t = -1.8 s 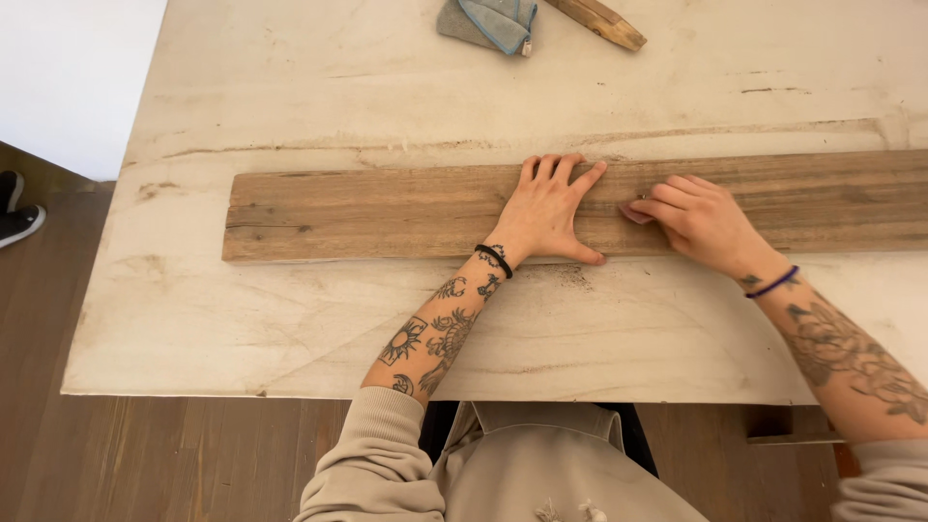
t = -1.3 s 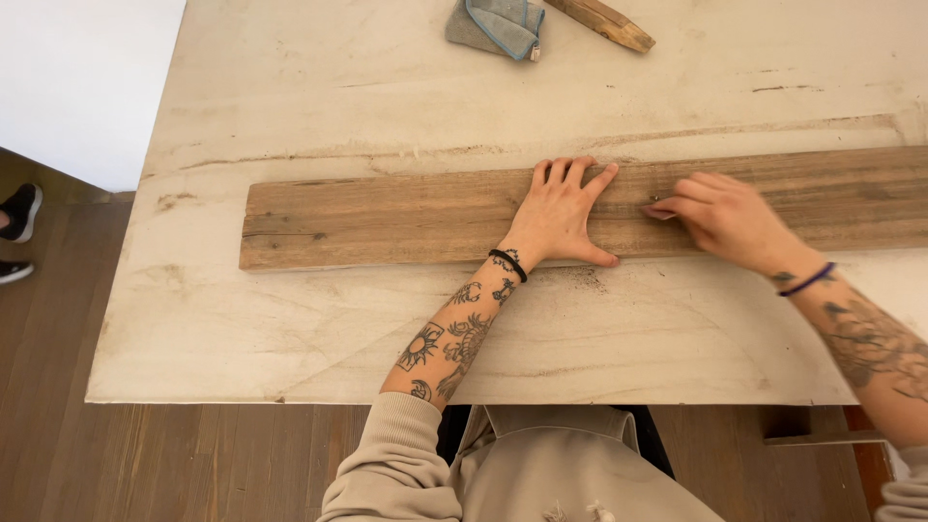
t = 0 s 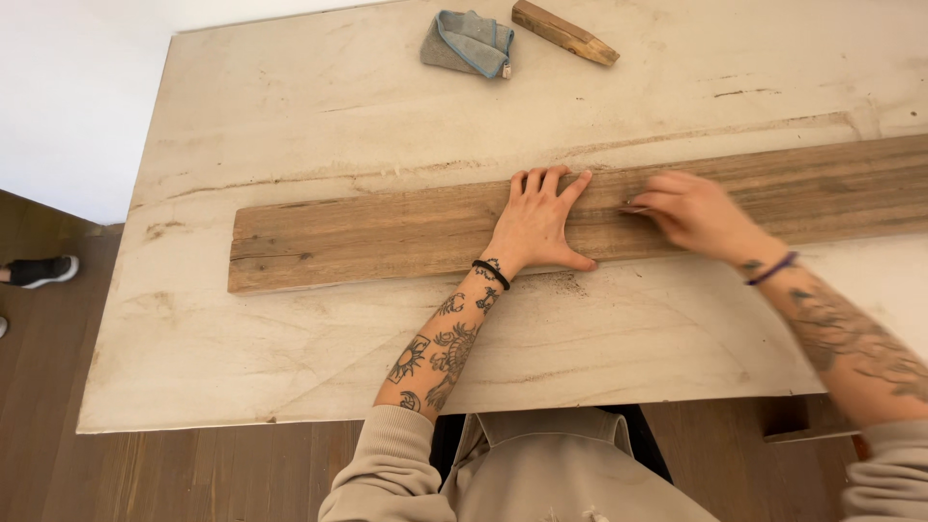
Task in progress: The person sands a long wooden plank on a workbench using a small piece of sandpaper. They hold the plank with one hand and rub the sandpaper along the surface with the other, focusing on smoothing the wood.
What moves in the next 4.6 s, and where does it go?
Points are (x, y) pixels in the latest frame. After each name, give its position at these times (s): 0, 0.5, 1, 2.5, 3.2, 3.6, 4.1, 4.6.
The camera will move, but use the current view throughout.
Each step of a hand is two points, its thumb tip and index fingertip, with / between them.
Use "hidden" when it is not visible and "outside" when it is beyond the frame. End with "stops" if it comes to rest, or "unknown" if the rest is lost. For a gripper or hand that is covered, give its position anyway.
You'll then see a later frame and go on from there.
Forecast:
small maroon sandpaper: (635, 209) (615, 214) (612, 214) (685, 226) (622, 216) (611, 217) (597, 215) (596, 213)
right hand: (644, 210)/(638, 208) (624, 210)/(608, 211) (625, 210)/(610, 211) (709, 223)/(690, 219) (632, 212)/(628, 215) (625, 214)/(614, 218) (607, 210)/(602, 214) (608, 210)/(605, 211)

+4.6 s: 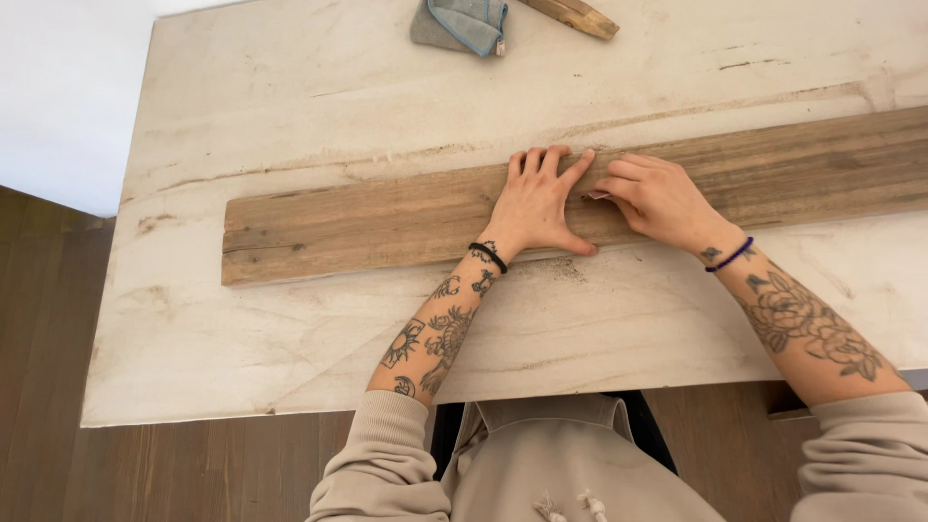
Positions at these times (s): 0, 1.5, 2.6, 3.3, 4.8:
small maroon sandpaper: (596, 196) (604, 203) (591, 205) (604, 196) (628, 205)
right hand: (608, 192)/(605, 194) (622, 211)/(615, 208) (606, 213)/(607, 213) (622, 205)/(617, 202) (650, 202)/(635, 200)

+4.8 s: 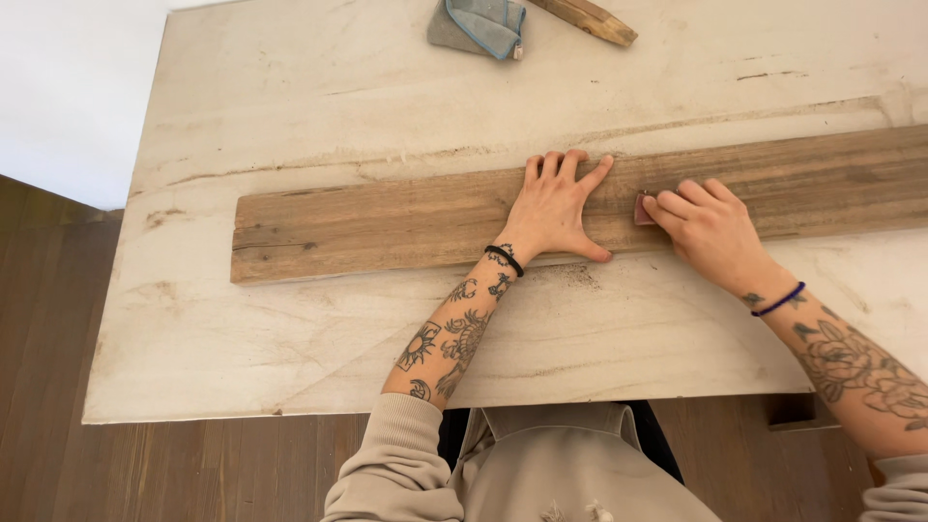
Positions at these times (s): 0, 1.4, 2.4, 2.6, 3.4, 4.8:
small maroon sandpaper: (644, 210) (652, 206) (643, 209) (655, 184) (651, 194) (695, 196)
right hand: (666, 208)/(651, 206) (664, 211)/(665, 194) (671, 213)/(673, 225) (678, 188)/(684, 200) (668, 202)/(672, 205) (728, 212)/(701, 189)

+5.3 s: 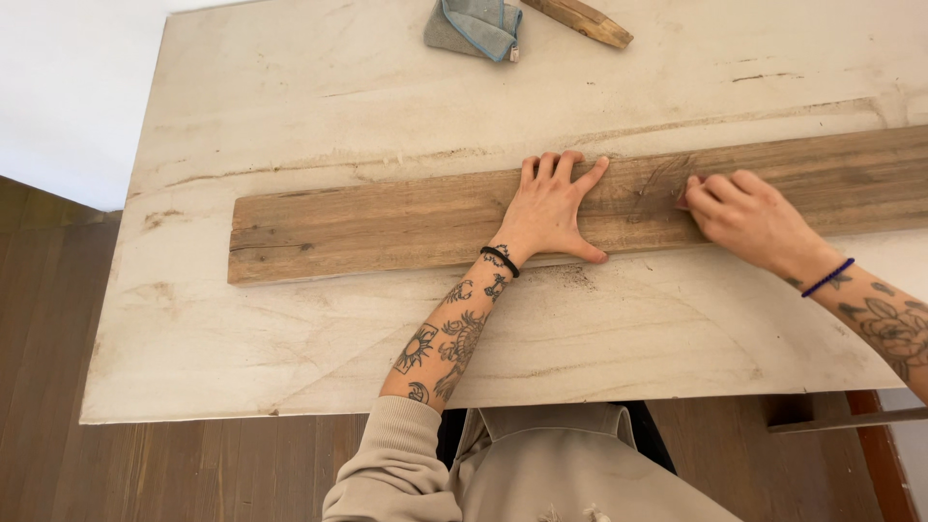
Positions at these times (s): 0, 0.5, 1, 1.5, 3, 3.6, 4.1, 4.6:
small maroon sandpaper: (684, 196) (677, 206) (670, 207) (668, 212) (696, 212) (685, 214) (681, 228) (672, 221)
right hand: (708, 202)/(695, 184) (688, 204)/(708, 214) (699, 219)/(697, 218) (682, 210)/(698, 236) (721, 229)/(700, 196) (704, 232)/(689, 199) (696, 226)/(679, 216) (685, 225)/(676, 206)

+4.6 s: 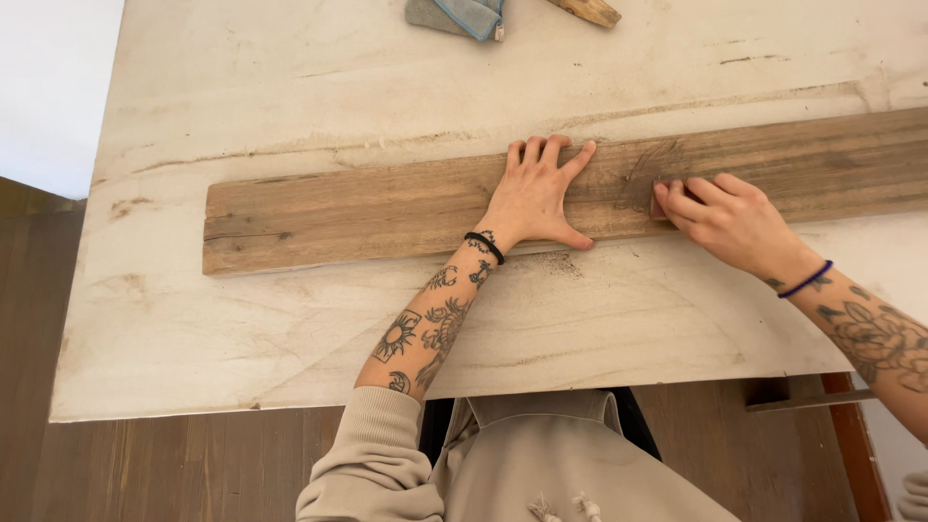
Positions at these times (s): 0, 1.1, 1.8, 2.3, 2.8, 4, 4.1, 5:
small maroon sandpaper: (658, 203) (636, 201) (645, 179) (624, 212) (650, 172) (642, 190) (658, 174) (680, 211)
right hand: (671, 206)/(663, 187) (651, 200)/(647, 194) (660, 185)/(653, 170) (640, 210)/(630, 199) (660, 176)/(660, 166) (664, 205)/(645, 177) (673, 196)/(662, 174) (707, 215)/(677, 200)

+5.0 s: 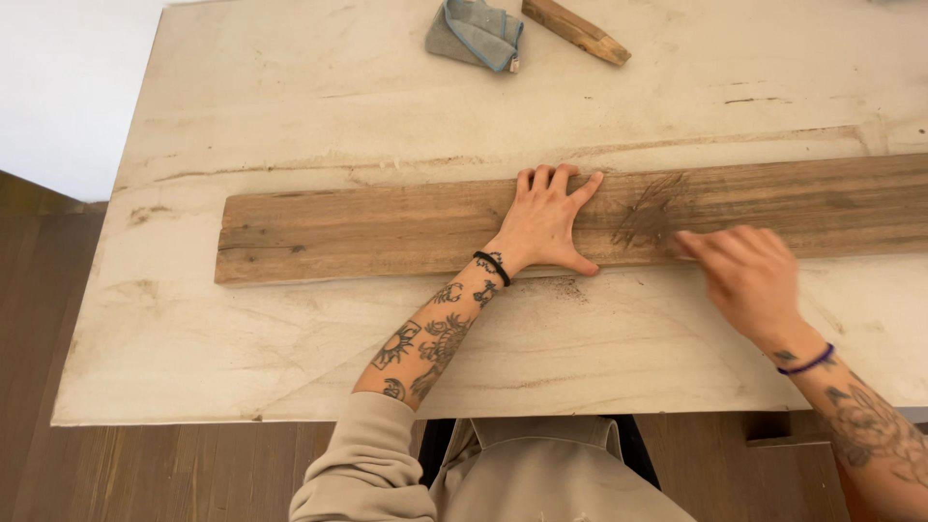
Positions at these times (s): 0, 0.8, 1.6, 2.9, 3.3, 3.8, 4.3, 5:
long wooden plank: (592, 222) (604, 216) (602, 202) stops
small maroon sandpaper: (683, 245) (809, 295) (776, 281) (682, 207) (699, 191) (680, 201) (674, 212) (678, 214)
left hand: (597, 275)/(599, 176) (586, 278)/(596, 191) (579, 263)/(605, 176) (594, 258)/(591, 169) stops
right hand: (710, 250)/(681, 234) (802, 291)/(798, 275) (778, 279)/(763, 272) (686, 217)/(687, 181) (681, 211)/(693, 193) (667, 219)/(679, 190) (659, 211)/(659, 197) (660, 219)/(660, 204)

